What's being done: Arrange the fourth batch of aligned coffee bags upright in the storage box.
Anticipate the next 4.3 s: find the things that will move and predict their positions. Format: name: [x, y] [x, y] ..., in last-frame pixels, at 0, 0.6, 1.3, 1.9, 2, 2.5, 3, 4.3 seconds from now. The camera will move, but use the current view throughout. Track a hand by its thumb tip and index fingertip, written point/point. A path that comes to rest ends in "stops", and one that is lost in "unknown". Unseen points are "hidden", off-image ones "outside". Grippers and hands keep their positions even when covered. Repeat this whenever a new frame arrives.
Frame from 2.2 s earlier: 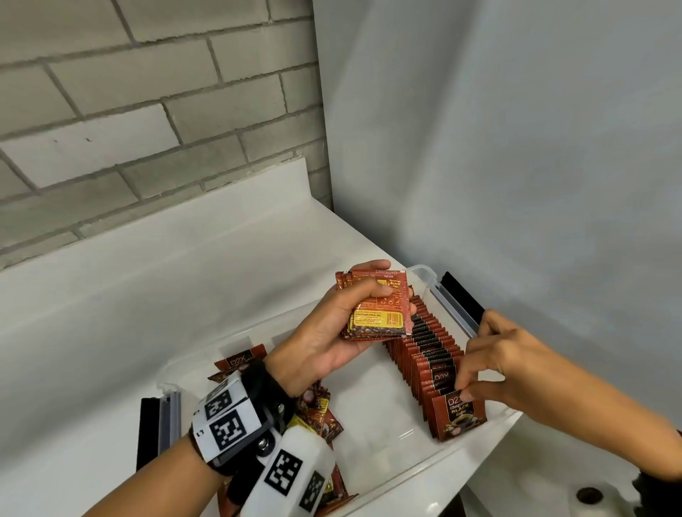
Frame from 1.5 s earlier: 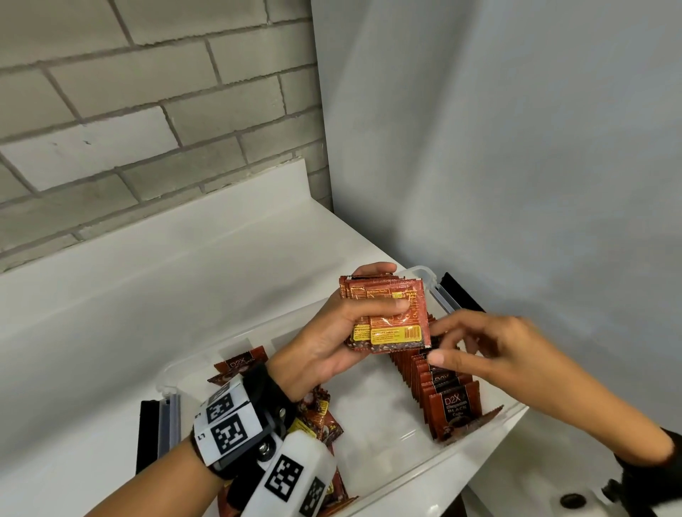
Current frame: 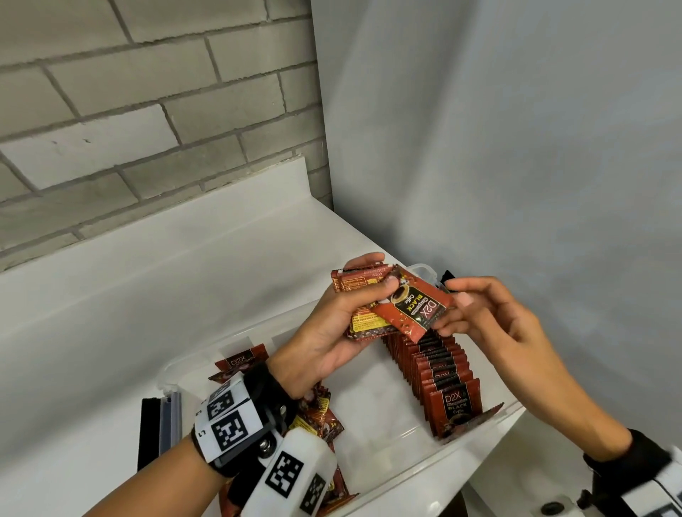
stack of red coffee bags: [362, 302] [369, 301] [370, 301] [380, 311] [381, 313] [375, 313] [386, 333] [373, 307]
red coffee bag: [412, 303] [430, 293] [469, 414] [464, 406] stops
red coffee bag: hidden hidden hidden hidden hidden [404, 322] [426, 342] [426, 299]
left hand: [396, 286]/[391, 256] [407, 290]/[394, 253] [393, 280]/[391, 253] [400, 302]/[406, 269] [404, 306]/[406, 270] [416, 309]/[412, 269] [432, 324]/[430, 301] [404, 291]/[402, 261]
right hand: [455, 294]/[442, 290] [457, 320]/[453, 312] [471, 403]/[460, 399] [465, 404]/[456, 405] [459, 393]/[450, 393] [421, 348]/[420, 330] [435, 335]/[437, 334] [445, 320]/[449, 313]

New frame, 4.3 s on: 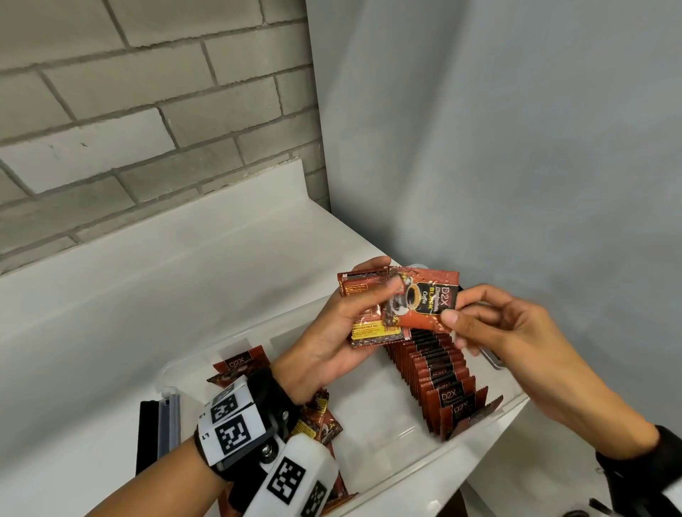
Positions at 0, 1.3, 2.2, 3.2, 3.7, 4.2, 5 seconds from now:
stack of red coffee bags: [370, 307] [380, 312] [374, 311] [371, 309] [375, 328] [389, 389] [398, 405]
red coffee bag: [422, 298] [466, 411] [468, 407] [468, 407] hidden hidden hidden
red coffee bag: hidden hidden [412, 330] [419, 310] [457, 393] [464, 417] [471, 412]
left hand: [401, 290]/[398, 261] [401, 303]/[403, 271] [417, 304]/[419, 279] [404, 300]/[401, 267] [397, 303]/[405, 304] [413, 362]/[424, 361] [427, 388]/[435, 393]
right hand: [442, 319]/[445, 312] [467, 398]/[463, 398] [434, 347]/[432, 335] [458, 297]/[441, 293] [474, 384]/[466, 381] [474, 422]/[467, 411] [458, 403]/[464, 400]

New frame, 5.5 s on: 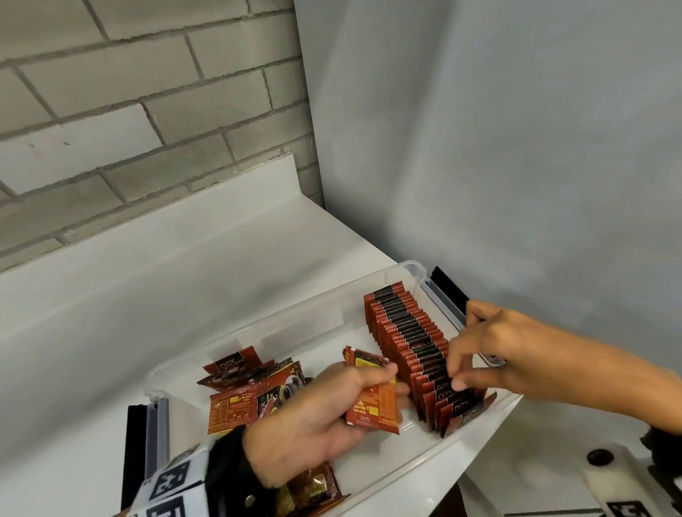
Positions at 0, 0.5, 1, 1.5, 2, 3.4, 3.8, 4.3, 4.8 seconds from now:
stack of red coffee bags: [372, 391] [342, 323] [323, 331] [344, 338] [344, 326] [301, 288] [305, 289] [301, 292] [326, 305]
red coffee bag: hidden [346, 326] [346, 300] [380, 330] [381, 325] [349, 334] stops
red coffee bag: hidden hidden hidden hidden hidden hidden hidden [332, 299] [339, 281]
left hand: [402, 374]/[404, 374] [375, 308]/[377, 305] [330, 265]/[369, 298] [357, 281]/[370, 313] [384, 348]/[390, 319] [315, 269]/[311, 245] [326, 273]/[316, 245] [344, 285]/[338, 248] [318, 246]/[363, 267]
right hand: [446, 390]/[451, 387] [366, 347]/[378, 329] [388, 314]/[376, 298] [408, 340]/[411, 328] [415, 319]/[410, 309] [364, 309]/[359, 313] [368, 303]/[361, 308] [343, 301]/[343, 289] [362, 280]/[359, 270]

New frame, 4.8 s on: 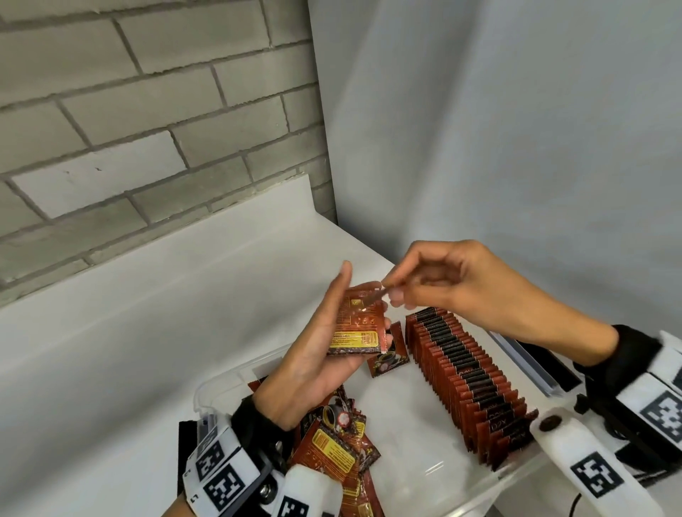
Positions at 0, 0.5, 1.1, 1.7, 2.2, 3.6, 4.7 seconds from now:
stack of red coffee bags: [357, 323] [345, 317] [327, 306] [323, 306] [330, 307] [329, 302] [333, 307]
red coffee bag: [372, 298] [384, 316] [366, 292] [384, 350] stops
red coffee bag: hidden hidden hidden hidden hidden [356, 310] [371, 299]
left hand: [349, 264]/[391, 284] [376, 293]/[389, 284] [360, 283]/[360, 260] [336, 286]/[338, 262] [348, 294]/[349, 269] [374, 299]/[370, 285] [363, 288]/[363, 264]
right hand: [395, 297]/[390, 287] [403, 285]/[380, 285] [384, 313]/[388, 308] [389, 333]/[382, 333] [399, 336]/[400, 343] [381, 309]/[379, 299] [387, 322]/[384, 322]

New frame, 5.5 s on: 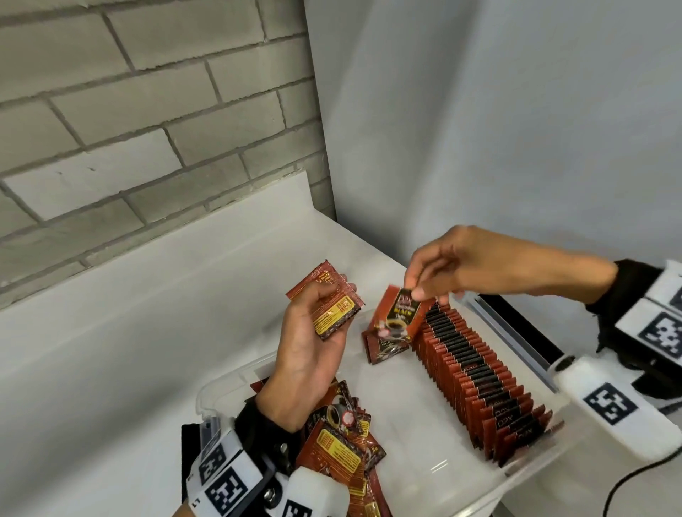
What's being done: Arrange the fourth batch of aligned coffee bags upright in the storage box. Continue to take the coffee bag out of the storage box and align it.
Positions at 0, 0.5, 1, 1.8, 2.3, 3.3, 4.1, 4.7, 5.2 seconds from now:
red coffee bag: [400, 314] [393, 349] [392, 350] [392, 351] [392, 351] hidden hidden hidden hidden
red coffee bag: hidden hidden hidden [358, 298] [405, 312] [394, 351] stops
left hand: [340, 285]/[339, 276] [347, 288]/[346, 282] [351, 287]/[349, 281] [381, 298]/[381, 287] [384, 300]/[398, 290] [370, 386]/[361, 346] [379, 381]/[401, 355] outside/[375, 486] outside/[356, 491]
right hand: [412, 295]/[405, 294] [391, 330]/[388, 336] [390, 333]/[386, 336] [377, 310]/[380, 303] [415, 285]/[399, 280] [395, 334]/[390, 335] [411, 371]/[402, 358] [351, 465]/[333, 398] [330, 456]/[330, 386]

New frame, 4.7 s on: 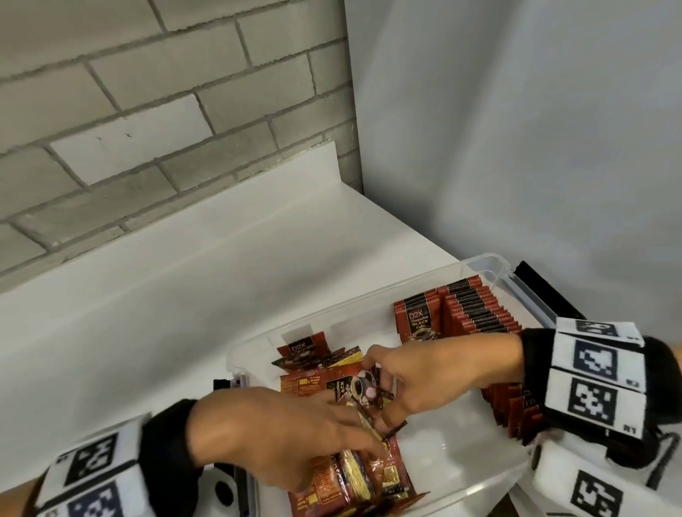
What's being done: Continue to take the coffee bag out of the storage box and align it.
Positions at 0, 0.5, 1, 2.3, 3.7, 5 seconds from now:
fanned bunch of red coffee bags: [360, 410] [361, 408] [358, 405] [435, 312] [423, 298] [414, 291]
left hand: [308, 476]/[396, 450] [350, 515]/[377, 453] [338, 475]/[346, 446] [434, 287]/[430, 277] [426, 282]/[447, 264] [426, 312]/[427, 274]
right hand: [373, 429]/[357, 366] [353, 419]/[353, 354] [360, 416]/[363, 395] [439, 325]/[424, 287] [448, 311]/[449, 274] [441, 328]/[440, 282]

